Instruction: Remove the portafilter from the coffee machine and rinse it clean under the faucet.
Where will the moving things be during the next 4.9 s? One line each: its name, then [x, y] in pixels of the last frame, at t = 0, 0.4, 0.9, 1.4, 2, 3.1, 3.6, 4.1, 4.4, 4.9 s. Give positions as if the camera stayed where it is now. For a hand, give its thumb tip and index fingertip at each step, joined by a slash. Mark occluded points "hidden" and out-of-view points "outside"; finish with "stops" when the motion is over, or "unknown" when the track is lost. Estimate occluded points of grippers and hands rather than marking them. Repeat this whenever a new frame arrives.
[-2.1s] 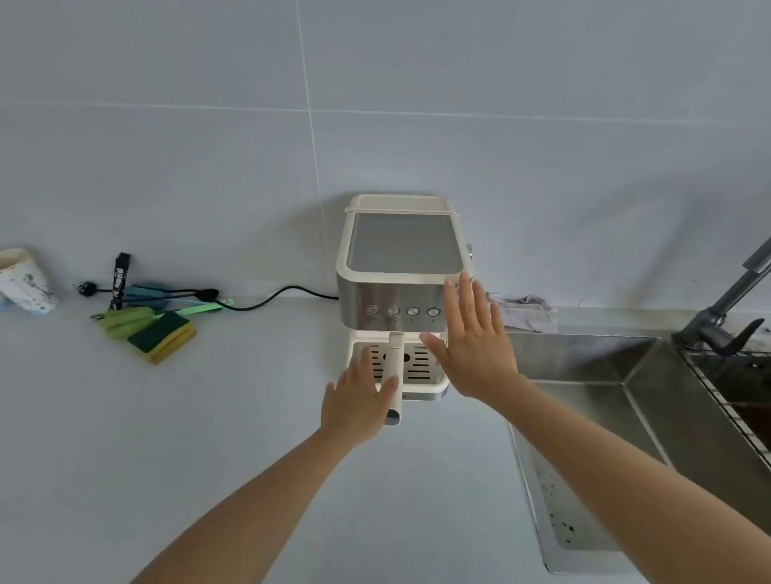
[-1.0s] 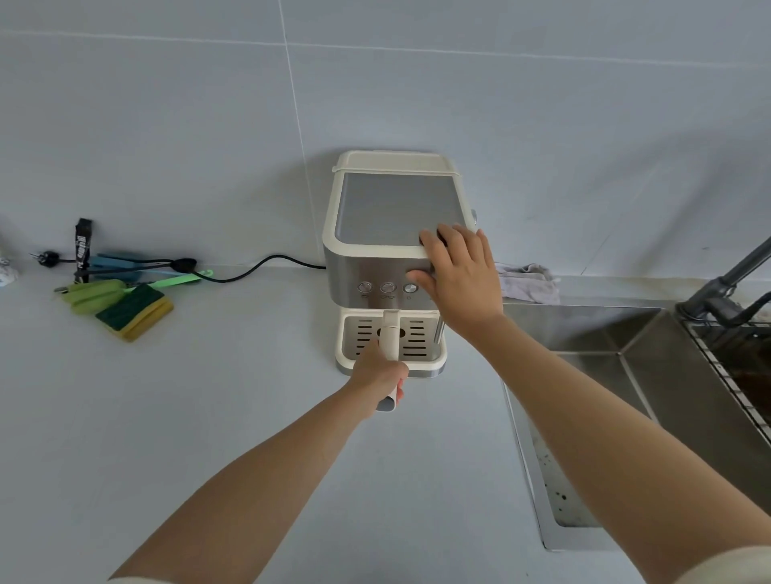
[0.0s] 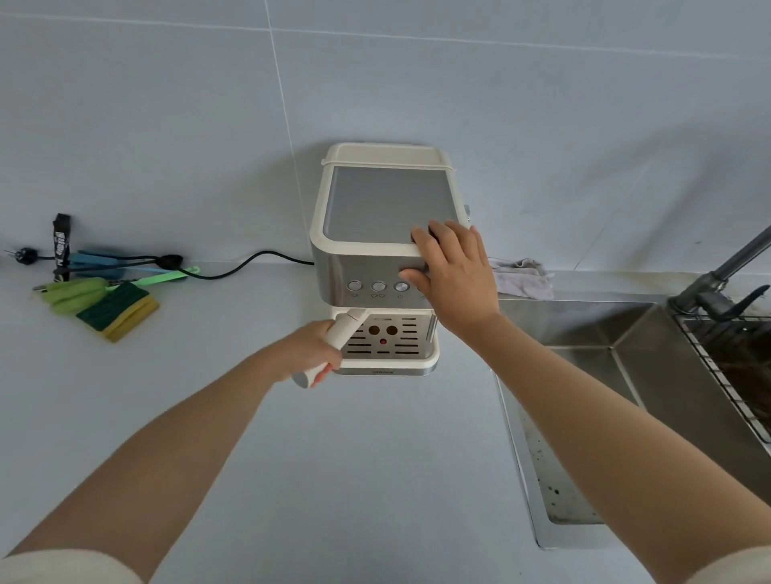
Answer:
portafilter with cream handle: [348, 324] [321, 310] [338, 341] [384, 406] [510, 393] [644, 333] [648, 338] [650, 337] [651, 338] [661, 342]
dark gray faucet lever: [743, 303] [743, 303] [743, 303] [743, 303] [743, 303] [760, 299] [750, 303] [738, 307] stops
left hand: [334, 365]/[342, 348] [302, 339]/[320, 324] [305, 375]/[325, 359] [353, 452]/[363, 436] [483, 438]/[489, 424] [637, 376]/[632, 353] [641, 378]/[631, 359] [643, 378]/[637, 360] [644, 379]/[637, 357] [650, 385]/[653, 363]
right hand: [404, 268]/[423, 242] [405, 268]/[422, 243] [403, 267]/[420, 235] [405, 265]/[419, 230] [541, 291]/[573, 252] [749, 284]/[750, 276] [737, 290]/[729, 284] [737, 299]/[717, 298] [743, 298]/[733, 293] [741, 292]/[718, 299]

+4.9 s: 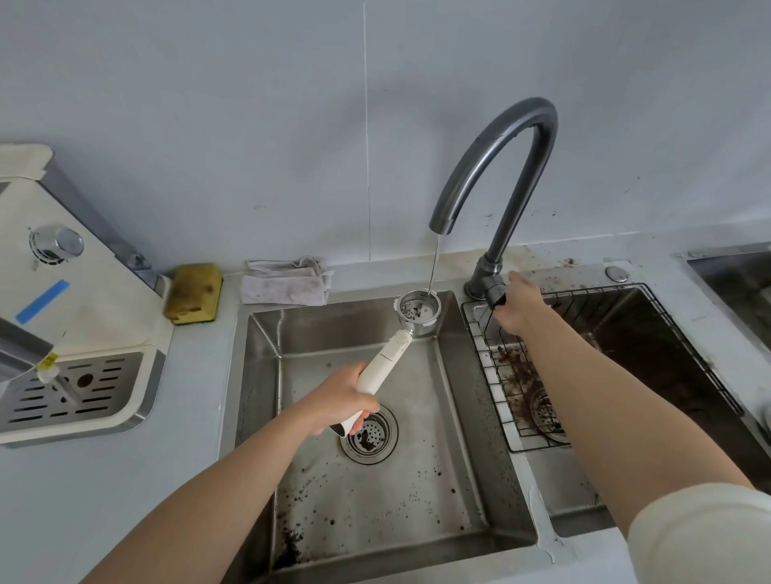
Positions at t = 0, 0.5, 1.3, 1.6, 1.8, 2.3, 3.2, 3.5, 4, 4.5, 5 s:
portafilter with cream handle: [388, 355] [393, 365] [404, 342] [404, 344] [397, 352] [398, 352] [375, 339] [373, 339] [393, 347] [410, 349] [398, 369]
left hand: [374, 409]/[384, 379] [379, 419]/[388, 392] [395, 389]/[405, 352] [396, 391]/[399, 358] [392, 398]/[392, 371] [390, 398]/[388, 376] [339, 367]/[343, 343] [334, 372]/[341, 337] [369, 390]/[376, 359] [389, 395]/[396, 372] [389, 415]/[397, 389]
right hand: [504, 275]/[493, 282] [470, 289]/[467, 301] [403, 338]/[412, 322] [404, 341]/[410, 324] [398, 347]/[403, 331] [398, 349]/[397, 335] [369, 335]/[367, 332] [368, 333]/[367, 334] [380, 337]/[390, 335] [397, 335]/[416, 331] [385, 350]/[412, 344]

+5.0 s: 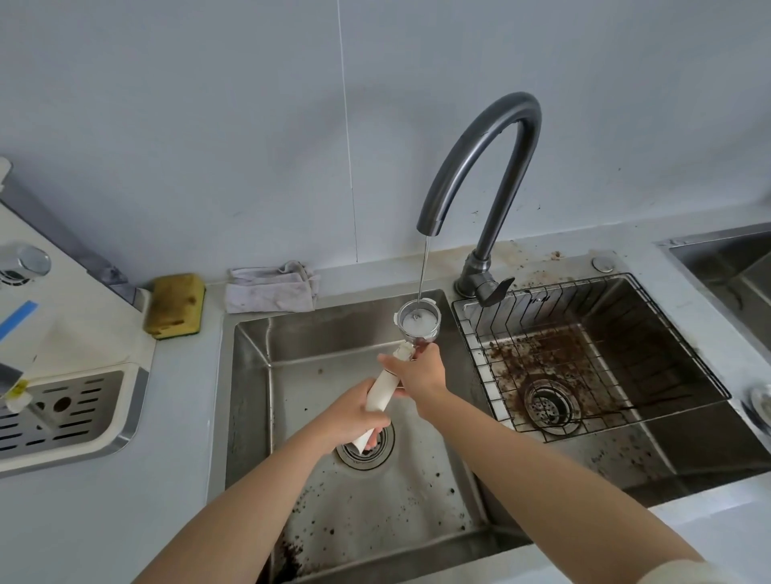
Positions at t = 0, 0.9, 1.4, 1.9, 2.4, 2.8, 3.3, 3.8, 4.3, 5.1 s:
portafilter with cream handle: [392, 373] [378, 364] [378, 346] [363, 342] [348, 332] [360, 340] [384, 362] [397, 352] [402, 331] [368, 367]
left hand: [385, 421]/[392, 393] [368, 412]/[366, 389] [365, 393]/[361, 371] [340, 381]/[335, 360] [307, 400]/[309, 368] [336, 378]/[333, 357] [386, 412]/[392, 375] [410, 397]/[412, 368] [404, 373]/[393, 351] [369, 412]/[366, 387]
right hand: [377, 354]/[404, 347] [361, 358]/[374, 351] [361, 343]/[374, 333] [354, 338]/[358, 331] [350, 327]/[344, 327] [360, 335]/[356, 326] [377, 346]/[393, 333] [390, 337]/[408, 322] [393, 324]/[407, 309] [361, 352]/[374, 337]

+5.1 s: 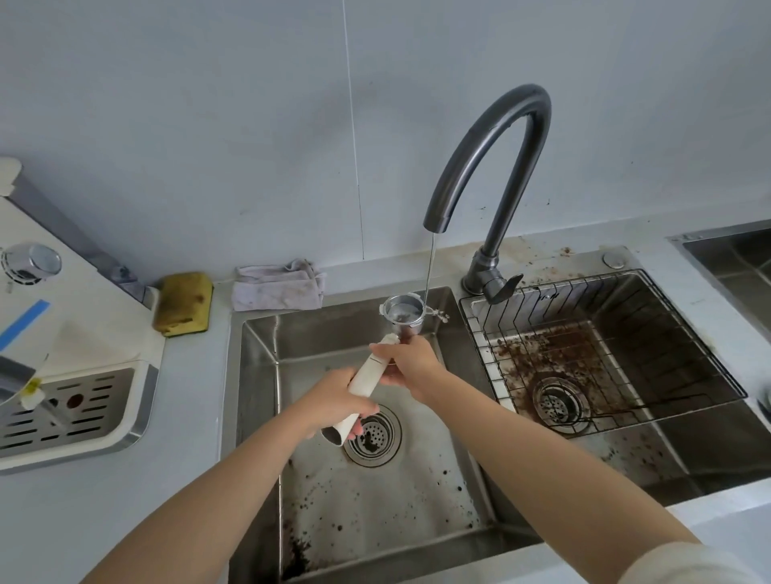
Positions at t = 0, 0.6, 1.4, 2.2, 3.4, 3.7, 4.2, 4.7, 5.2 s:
portafilter with cream handle: [375, 365] [402, 372] [396, 310] [436, 279] [402, 355] [399, 378] [400, 373] [390, 356] [396, 353]
dark gray faucet lever: [506, 289] [506, 289] [506, 289] [506, 289] [506, 289] [506, 289] [506, 289] [508, 286] [491, 281]
left hand: [377, 410]/[373, 385] [413, 416]/[420, 388] [404, 350]/[389, 341] [438, 318]/[436, 310] [405, 409]/[408, 391] [413, 426]/[412, 412] [412, 416]/[418, 406] [400, 400]/[397, 389] [413, 405]/[398, 391]
right hand: [368, 349]/[381, 335] [392, 354]/[412, 332] [388, 302]/[398, 284] [435, 262]/[453, 243] [394, 325]/[421, 330] [396, 343]/[419, 346] [405, 336]/[396, 332] [482, 290]/[505, 280] [477, 266]/[480, 264]

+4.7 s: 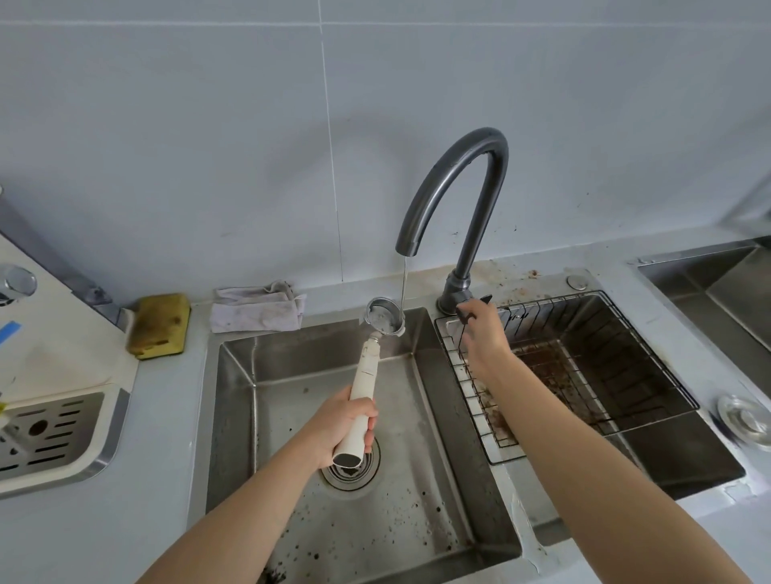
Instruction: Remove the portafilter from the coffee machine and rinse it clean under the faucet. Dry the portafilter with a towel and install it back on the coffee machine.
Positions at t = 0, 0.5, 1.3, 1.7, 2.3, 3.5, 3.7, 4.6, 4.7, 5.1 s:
portafilter with cream handle: [366, 374] [372, 372] [350, 376] [336, 368] [314, 370] [231, 389] [219, 388] [214, 388] [214, 388] [221, 379]
pale lilac towel: [258, 309] [258, 309] [258, 309] [258, 309] [258, 309] [258, 309] [258, 309] [257, 314] [263, 313] [282, 323]
dark gray faucet lever: [478, 306] [463, 302] [476, 304] stops
left hand: [376, 419]/[373, 408] [389, 422]/[374, 409] [353, 424]/[364, 402] [321, 404]/[309, 394] [302, 401]/[290, 386] [248, 414]/[246, 411] [236, 413]/[233, 411] [232, 413]/[231, 413] [231, 414]/[232, 415] [237, 411]/[241, 409]
right hand: [454, 310]/[475, 300] [448, 288]/[453, 286] [336, 368]/[342, 377] [326, 369]/[323, 364] [302, 369]/[299, 366] [279, 327]/[283, 330] [264, 318]/[255, 294] [258, 307]/[246, 293] [260, 295]/[253, 296] [284, 299]/[270, 325]

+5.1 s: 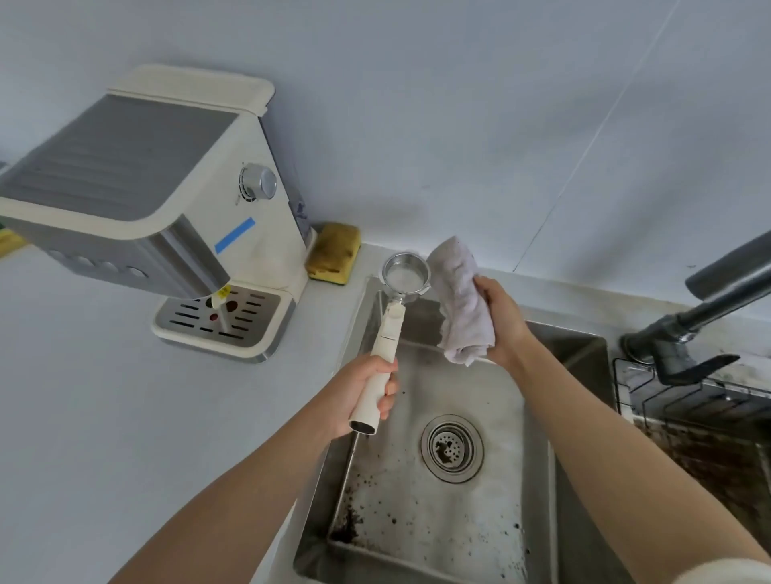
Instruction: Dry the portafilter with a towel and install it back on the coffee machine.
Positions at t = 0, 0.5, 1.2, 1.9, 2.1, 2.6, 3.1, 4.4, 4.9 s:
portafilter with cream handle: [389, 336] [419, 367] [429, 368] [423, 383] [423, 389] [427, 389] [397, 358] [422, 362] [425, 365]
pale lilac towel: [460, 302] [482, 298] [495, 327] [492, 353] [476, 365] [529, 372] [515, 325] [505, 328] [508, 354]
left hand: [396, 375]/[396, 372] [433, 402]/[429, 405] [435, 422]/[426, 414] [405, 418]/[408, 395] [404, 425]/[407, 403] [410, 428]/[410, 415] [404, 392]/[398, 388] [427, 399]/[424, 391] [429, 405]/[427, 398]
right hand: [468, 276]/[446, 298] [496, 262]/[469, 261] [493, 269]/[464, 293] [450, 342]/[459, 347] [449, 371]/[451, 364] [458, 323]/[461, 330] [501, 275]/[482, 293] [475, 320]/[468, 309] [489, 302]/[481, 304]

